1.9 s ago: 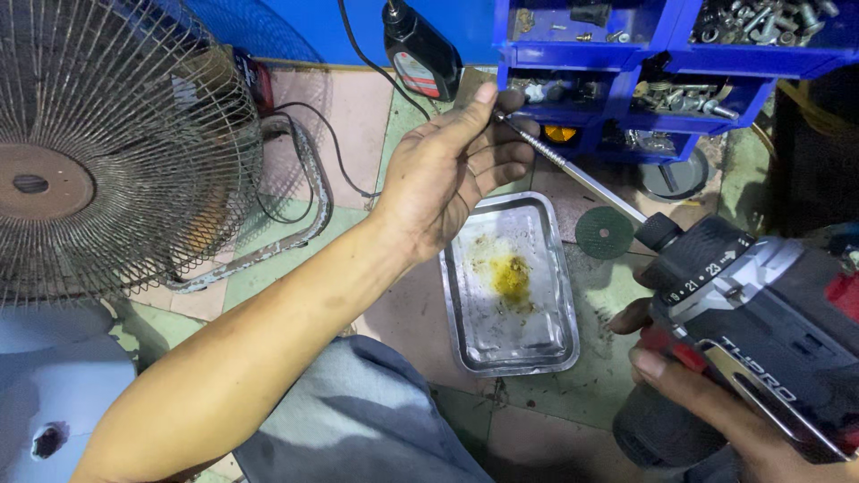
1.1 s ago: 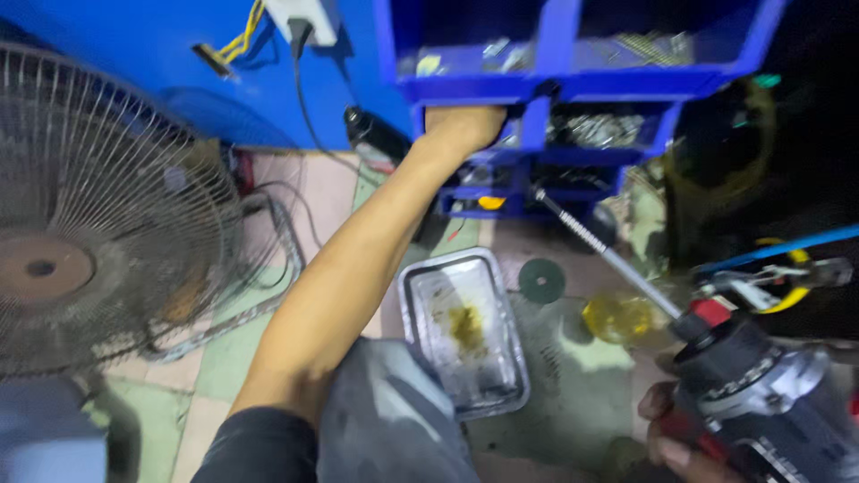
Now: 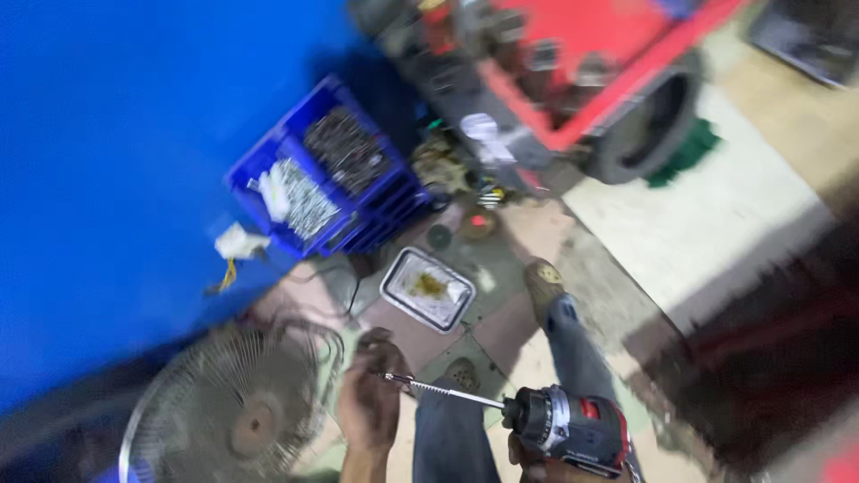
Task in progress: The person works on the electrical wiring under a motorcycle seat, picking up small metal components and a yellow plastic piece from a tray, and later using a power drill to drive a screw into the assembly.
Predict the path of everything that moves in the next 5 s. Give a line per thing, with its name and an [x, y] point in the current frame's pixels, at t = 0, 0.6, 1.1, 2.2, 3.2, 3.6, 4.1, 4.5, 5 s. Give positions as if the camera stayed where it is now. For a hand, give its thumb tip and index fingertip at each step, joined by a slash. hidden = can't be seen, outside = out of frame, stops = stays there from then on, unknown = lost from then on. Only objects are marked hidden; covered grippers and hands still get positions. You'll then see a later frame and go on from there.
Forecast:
black and red cordless drill: [570, 427] outside outside outside hidden hidden outside hidden outside
small metal screw: [391, 377] [719, 301] outside outside hidden hidden hidden hidden outside
left hand: [362, 361]/[383, 338] outside outside outside unknown
right hand: [529, 443]/[514, 395] outside outside outside unknown

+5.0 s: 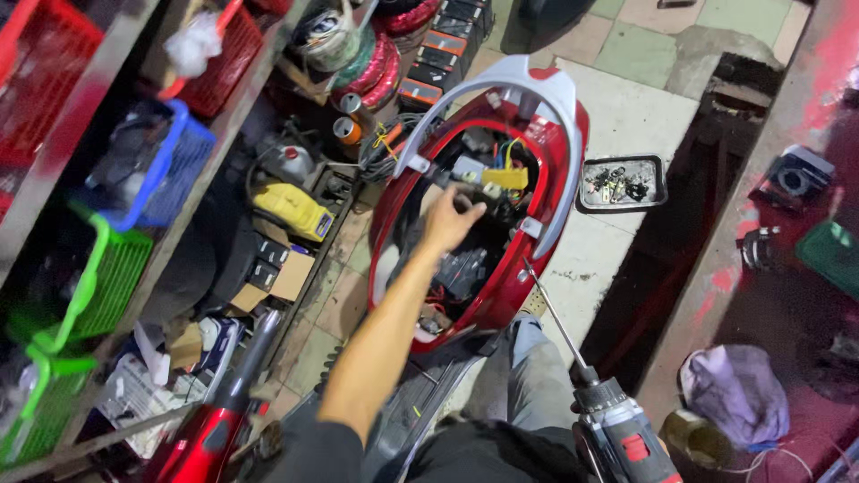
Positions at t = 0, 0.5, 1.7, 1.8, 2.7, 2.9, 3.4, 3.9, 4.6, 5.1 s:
black and red cordless drill: [625, 439] [621, 331] [532, 227] [529, 224] [515, 224] [515, 222] [522, 218] [524, 216] [523, 214] [532, 216]
small metal screw: [526, 263] hidden [517, 159] [517, 158] [515, 157] [513, 157] [514, 156] [515, 156] stops
left hand: [482, 207]/[468, 187] [491, 195]/[494, 170] [509, 185]/[504, 176] stops
right hand: [573, 392]/[574, 359] [604, 320]/[606, 288] [545, 241]/[548, 214] [544, 240]/[545, 212] [518, 245]/[537, 201] [523, 244]/[538, 200] [529, 244]/[542, 199] [536, 237]/[543, 195] [531, 234]/[543, 195] [541, 236]/[549, 192]

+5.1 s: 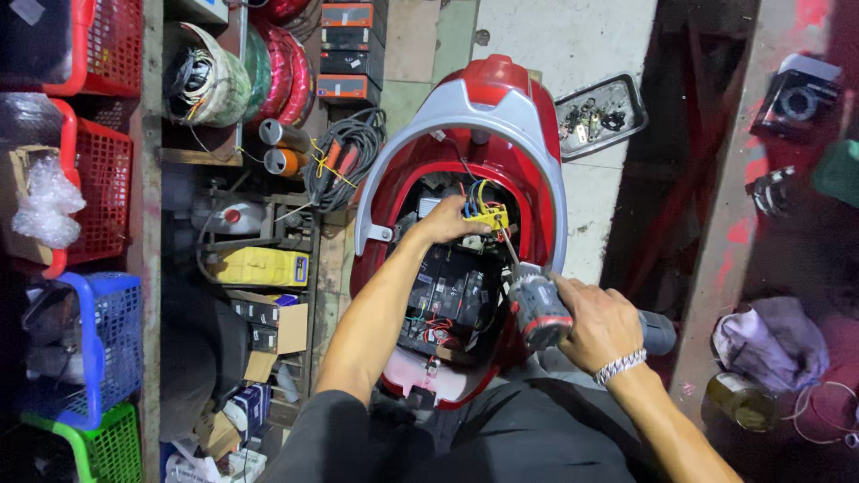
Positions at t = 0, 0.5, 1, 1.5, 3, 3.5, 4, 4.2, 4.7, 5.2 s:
black and red cordless drill: [538, 306] [537, 326] [547, 316] [565, 335] [550, 314] [550, 305] [542, 304] [543, 307] [547, 319] [546, 345]
left hand: [486, 233]/[486, 214] [491, 232]/[460, 207] [484, 226]/[474, 216] [489, 231]/[467, 194] [495, 230]/[490, 210] [494, 230]/[489, 210] [493, 228]/[489, 211] [495, 229]/[490, 210] [499, 232]/[479, 199] [497, 238]/[490, 217]
right hand: [555, 327]/[550, 273] [563, 345]/[554, 288] [548, 347]/[560, 281] [558, 350]/[573, 299] [558, 332]/[559, 281] [551, 311]/[559, 276] [557, 327]/[554, 279] [554, 325]/[555, 283] [572, 345]/[562, 286] [567, 373]/[565, 303]

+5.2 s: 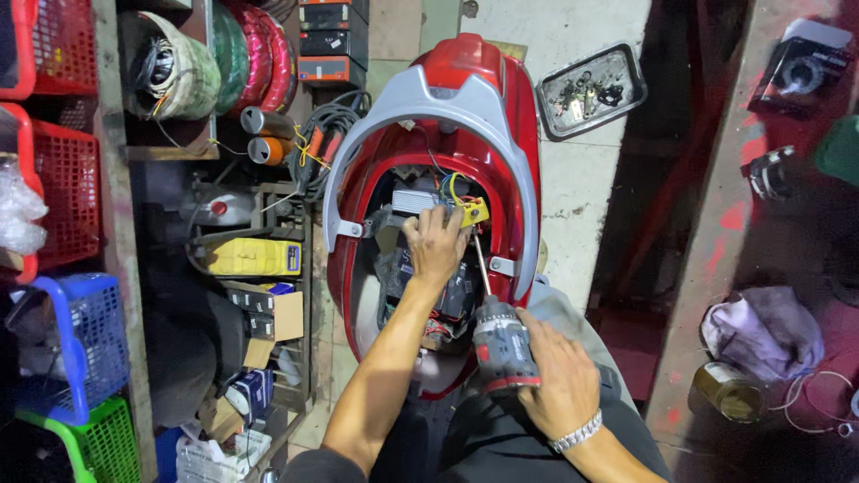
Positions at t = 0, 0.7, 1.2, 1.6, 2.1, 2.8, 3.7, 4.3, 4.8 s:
black and red cordless drill: [505, 349] [702, 288] [720, 262] stops
yellow plastic terminal cover: [470, 213] [462, 210] [457, 208] [445, 221] [467, 271] [469, 345] [471, 377] [479, 405] [489, 418]
left hand: [467, 232]/[458, 211] [470, 219]/[462, 208] [472, 215]/[458, 214] [463, 215]/[464, 227] [471, 276]/[487, 283] [472, 346]/[482, 344] [456, 391]/[457, 389] [432, 419]/[437, 406] [436, 440]/[444, 420]
right hand: [528, 376]/[524, 307] [688, 311]/[723, 287] [713, 271]/[757, 256] [510, 219]/[493, 189] [496, 290]/[484, 271] [488, 354]/[491, 344] [481, 383]/[491, 380] [510, 403]/[502, 391] [530, 413]/[520, 402]

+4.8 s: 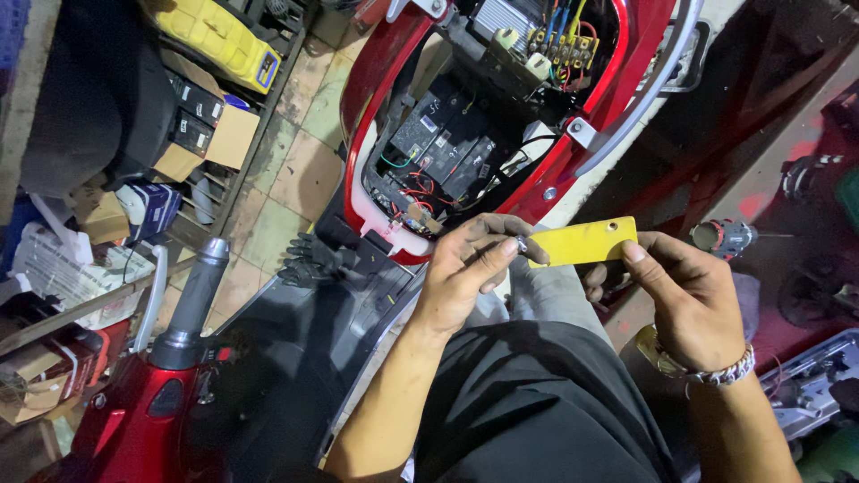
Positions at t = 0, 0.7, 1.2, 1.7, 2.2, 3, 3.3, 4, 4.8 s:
yellow plastic terminal cover: [581, 243] [625, 83] [620, 94] [621, 97] [618, 99] [607, 101] stops
small metal screw: [522, 246] [510, 213] hidden hidden hidden hidden hidden hidden hidden
left hand: [512, 245]/[525, 229] [504, 217]/[507, 205] [583, 67]/[568, 54] [585, 52]/[570, 49] [586, 48]/[582, 39] [583, 52]/[561, 54] [587, 50]/[568, 49] [571, 56]/[557, 61] [582, 56]/[570, 44]
right hand: [633, 250]/[608, 245] [600, 81]/[614, 55] [592, 86]/[593, 52] [597, 84]/[587, 47] [596, 85]/[583, 50] [590, 86]/[578, 53] [587, 88]/[574, 54] stops

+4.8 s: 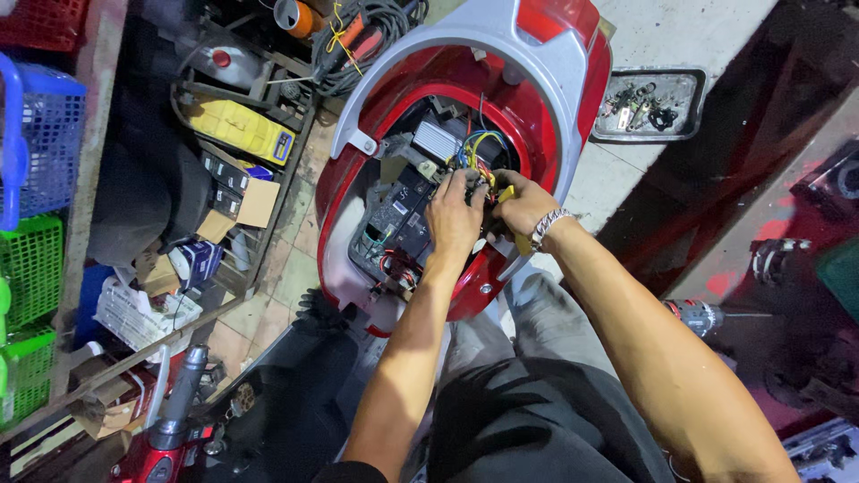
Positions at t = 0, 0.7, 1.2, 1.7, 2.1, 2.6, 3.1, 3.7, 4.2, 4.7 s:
yellow plastic terminal cover: [515, 217] [509, 220] [502, 189] [502, 186] [509, 174] hidden hidden [500, 275] [446, 298] [443, 303]
left hand: [485, 186]/[474, 176] [475, 188]/[465, 184] [479, 191]/[464, 188] [483, 191]/[471, 182] [484, 183]/[474, 185] [486, 202]/[468, 175] [465, 180]/[477, 196] [442, 266]/[452, 287] [412, 306]/[419, 311] [408, 313]/[413, 318]
right hand: [493, 211]/[489, 175] [490, 207]/[473, 174] [481, 188]/[479, 179] [485, 184]/[490, 175] [493, 177]/[498, 171] [498, 175]/[504, 168] [499, 173]/[508, 165] [517, 235]/[489, 236] [468, 293]/[462, 281] [460, 303]/[460, 293]

